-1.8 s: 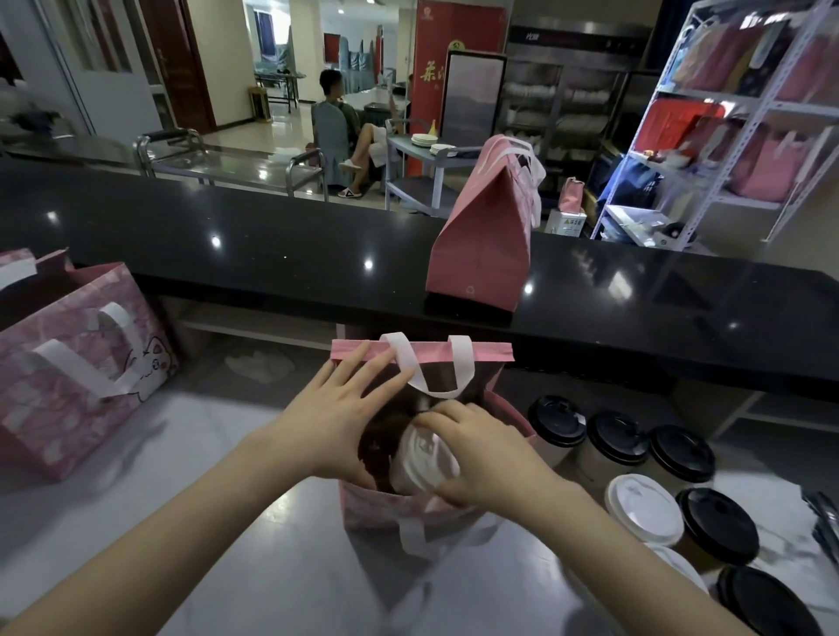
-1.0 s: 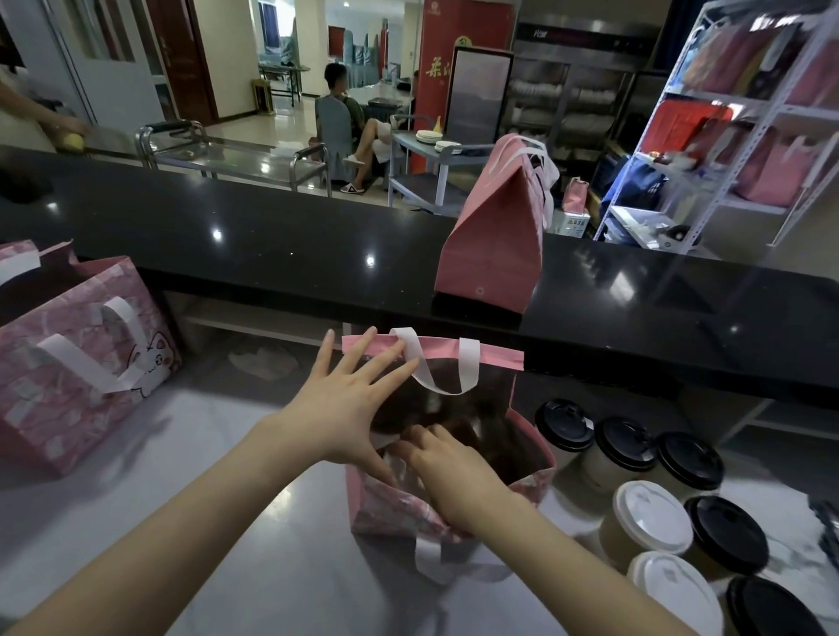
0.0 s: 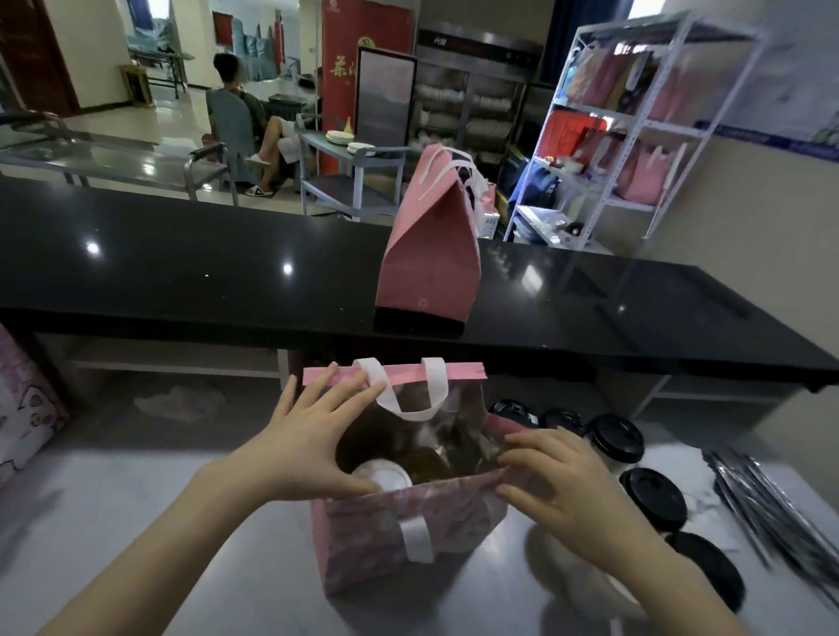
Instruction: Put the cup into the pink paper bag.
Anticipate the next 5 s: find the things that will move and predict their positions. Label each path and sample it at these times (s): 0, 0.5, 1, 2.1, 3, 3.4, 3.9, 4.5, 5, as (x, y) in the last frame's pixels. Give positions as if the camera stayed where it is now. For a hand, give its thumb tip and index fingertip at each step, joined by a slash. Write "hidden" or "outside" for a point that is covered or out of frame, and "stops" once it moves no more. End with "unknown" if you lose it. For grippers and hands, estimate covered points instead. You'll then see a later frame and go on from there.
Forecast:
pink paper bag with white handles: (406, 485) (384, 497) (342, 501) (384, 491) (377, 481) (385, 482) (391, 487) (392, 485) (387, 474)
paper cup with black lid: (513, 417) (513, 417) (508, 428) (502, 453) (461, 477) (446, 468) (439, 495) (447, 472) hidden
left hand: (381, 484)/(383, 376) (405, 412)/(400, 344) (435, 461)/(448, 410) (445, 534)/(437, 402) (445, 533)/(409, 393) (448, 530)/(414, 401) (458, 540)/(418, 403) (458, 523)/(408, 396) (440, 473)/(418, 394)
right hand: (497, 490)/(498, 461) (546, 419)/(536, 399) (509, 449)/(487, 401) (505, 472)/(457, 424) (468, 487)/(424, 445) (454, 487)/(418, 437) (446, 514)/(421, 459) (463, 466)/(451, 429) (510, 430)/(498, 413)

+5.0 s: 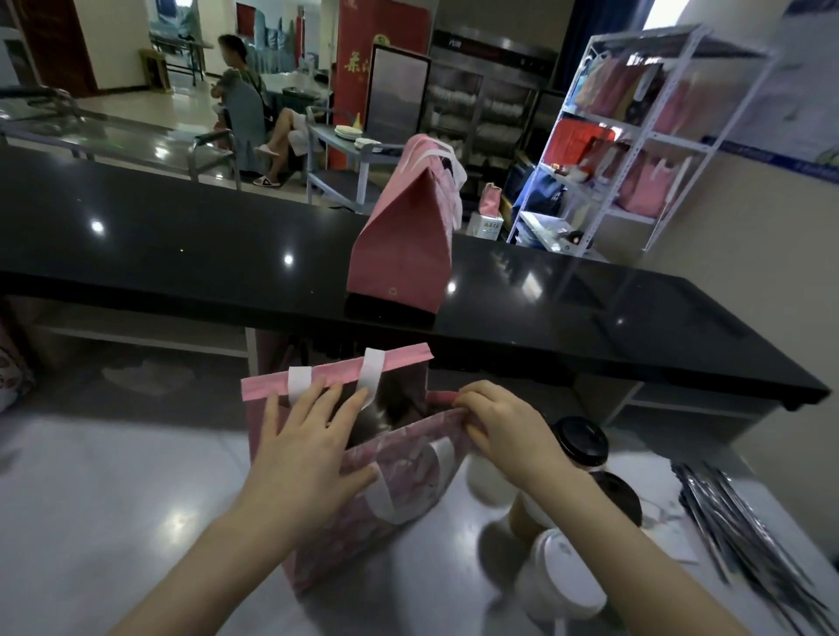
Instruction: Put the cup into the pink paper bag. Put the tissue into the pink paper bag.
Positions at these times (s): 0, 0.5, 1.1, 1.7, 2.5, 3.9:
pink paper bag with white handles: (361, 466) (261, 462) (261, 462) (261, 462) (261, 462) (361, 476)
white tissue: hidden hidden hidden (658, 460) (715, 437) (354, 447)
left hand: (382, 456)/(368, 376) (582, 438)/(585, 417) (651, 451)/(652, 447) (654, 462)/(649, 447) (715, 423)/(710, 414) (354, 494)/(328, 360)
right hand: (463, 421)/(453, 403) (617, 436)/(603, 419) (698, 476)/(688, 458) (666, 469)/(677, 463) (719, 430)/(725, 425) (373, 429)/(362, 415)

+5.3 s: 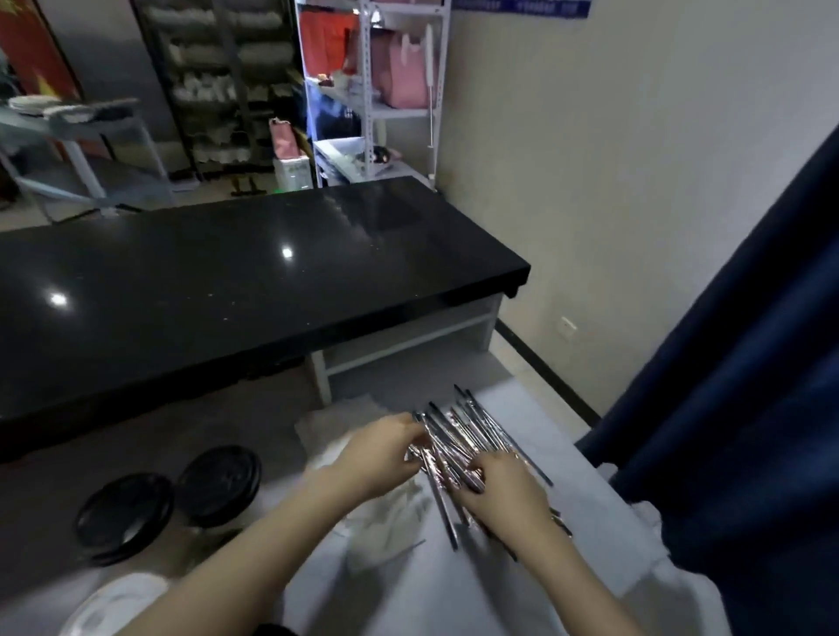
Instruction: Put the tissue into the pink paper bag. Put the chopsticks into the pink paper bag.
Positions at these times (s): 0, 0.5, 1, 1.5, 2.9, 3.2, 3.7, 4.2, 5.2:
wrapped black chopsticks: hidden (448, 468) (455, 468) (325, 419) hidden hidden hidden hidden hidden
left hand: (418, 453)/(427, 443) (431, 453)/(441, 446) (436, 453)/(437, 445) (283, 426)/(285, 417) unknown
right hand: (451, 490)/(468, 469) (463, 480)/(466, 470) (474, 472)/(473, 467) (348, 427)/(340, 416) outside outside outside outside outside

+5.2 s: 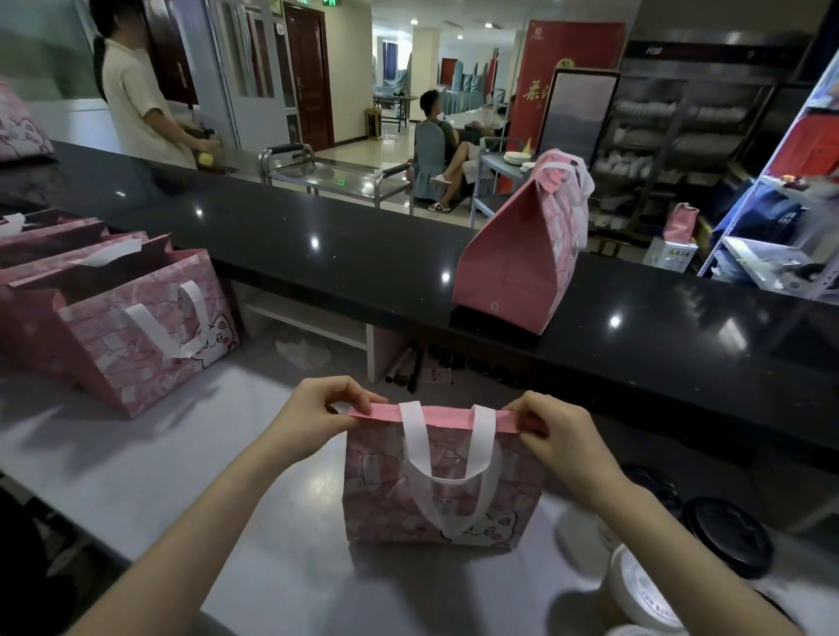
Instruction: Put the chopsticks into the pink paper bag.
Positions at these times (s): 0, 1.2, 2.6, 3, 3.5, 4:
pink paper bag with white handles: (443, 475) (440, 475) (405, 475) (398, 466) (391, 465) (339, 414)
left hand: (368, 418)/(366, 416) (431, 412)/(431, 388) (338, 445)/(334, 446) (371, 475)/(356, 471) (311, 553)/(330, 478) (277, 524)/(252, 456)
right hand: (516, 435)/(509, 423) (464, 412)/(458, 387) (471, 380)/(465, 356) (450, 515)/(451, 479) (375, 570)/(417, 482) (346, 539)/(383, 464)

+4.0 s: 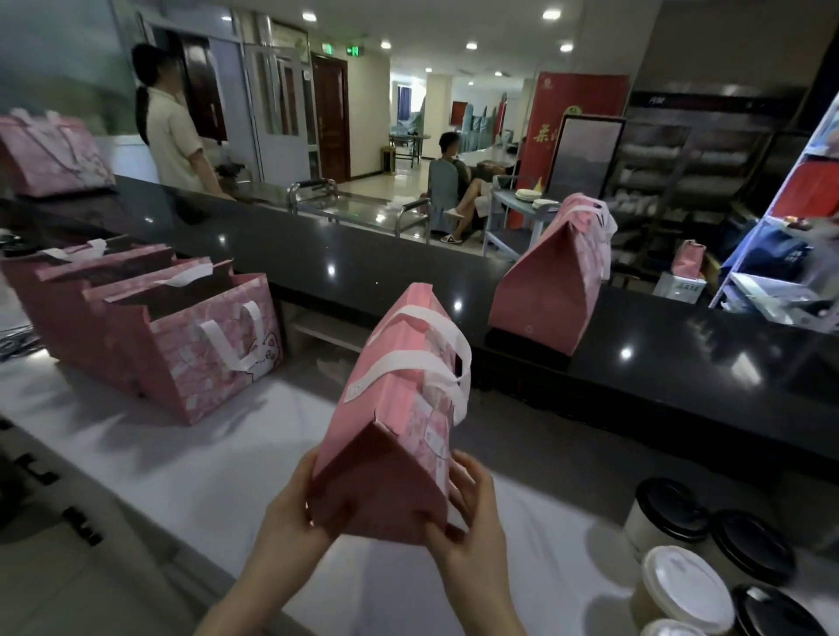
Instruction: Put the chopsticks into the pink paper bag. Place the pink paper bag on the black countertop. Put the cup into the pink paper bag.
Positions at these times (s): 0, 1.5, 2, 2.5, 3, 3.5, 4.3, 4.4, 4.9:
pink paper bag with white handles: (396, 420) (460, 251) stops
pink paper bag with white handles: (199, 344) (199, 344) (199, 344) (204, 333) (208, 355) (270, 365) (479, 458) (490, 459) (489, 460)
left hand: (353, 510)/(339, 446) (415, 277)/(422, 237) (294, 298)/(300, 281) (156, 328)/(166, 319) (117, 343)/(125, 341) (195, 347)/(194, 345) (411, 418)/(422, 419) (429, 418)/(438, 419) (462, 383)/(470, 356)
right hand: (418, 521)/(449, 457) (457, 284)/(480, 238) (358, 294)/(347, 272) (240, 295)/(218, 279) (237, 309)/(226, 311) (304, 339)/(296, 338) (544, 456)/(528, 450) (557, 459)/(540, 452) (666, 555)/(685, 522)

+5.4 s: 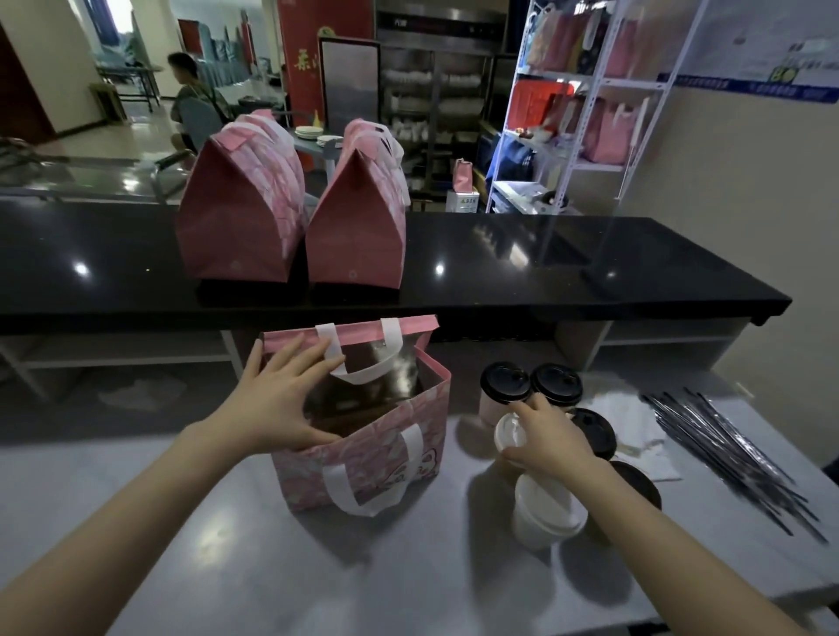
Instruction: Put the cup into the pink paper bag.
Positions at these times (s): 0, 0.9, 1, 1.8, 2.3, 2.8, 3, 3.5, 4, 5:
pink paper bag with white handles: (361, 422) (359, 435) (360, 437) (358, 430) (360, 425) (344, 430) (349, 425) (354, 425) (369, 432) (371, 436)
paper cup with white lid: (514, 437) (374, 462) (378, 473) (320, 451) (327, 467) (319, 426) hidden hidden hidden hidden
paper cup with white lid: (545, 511) (545, 511) (545, 511) (545, 511) (545, 511) (545, 511) (545, 511) (538, 507) (541, 461) (437, 406)
left hand: (347, 433)/(342, 344) (336, 445)/(331, 345) (326, 453)/(330, 345) (310, 488)/(318, 355) (324, 471)/(331, 343) (323, 429)/(326, 332) (343, 401)/(353, 334) (368, 414)/(373, 343) (390, 441)/(381, 356) (377, 459)/(388, 355)
right hand: (504, 452)/(510, 411) (368, 476)/(348, 422) (377, 495)/(354, 440) (317, 469)/(305, 415) (329, 477)/(305, 436) (346, 430)/(364, 432) (404, 420)/(410, 404) (515, 495)/(517, 437) (543, 484)/(511, 412) (435, 423)/(394, 361)

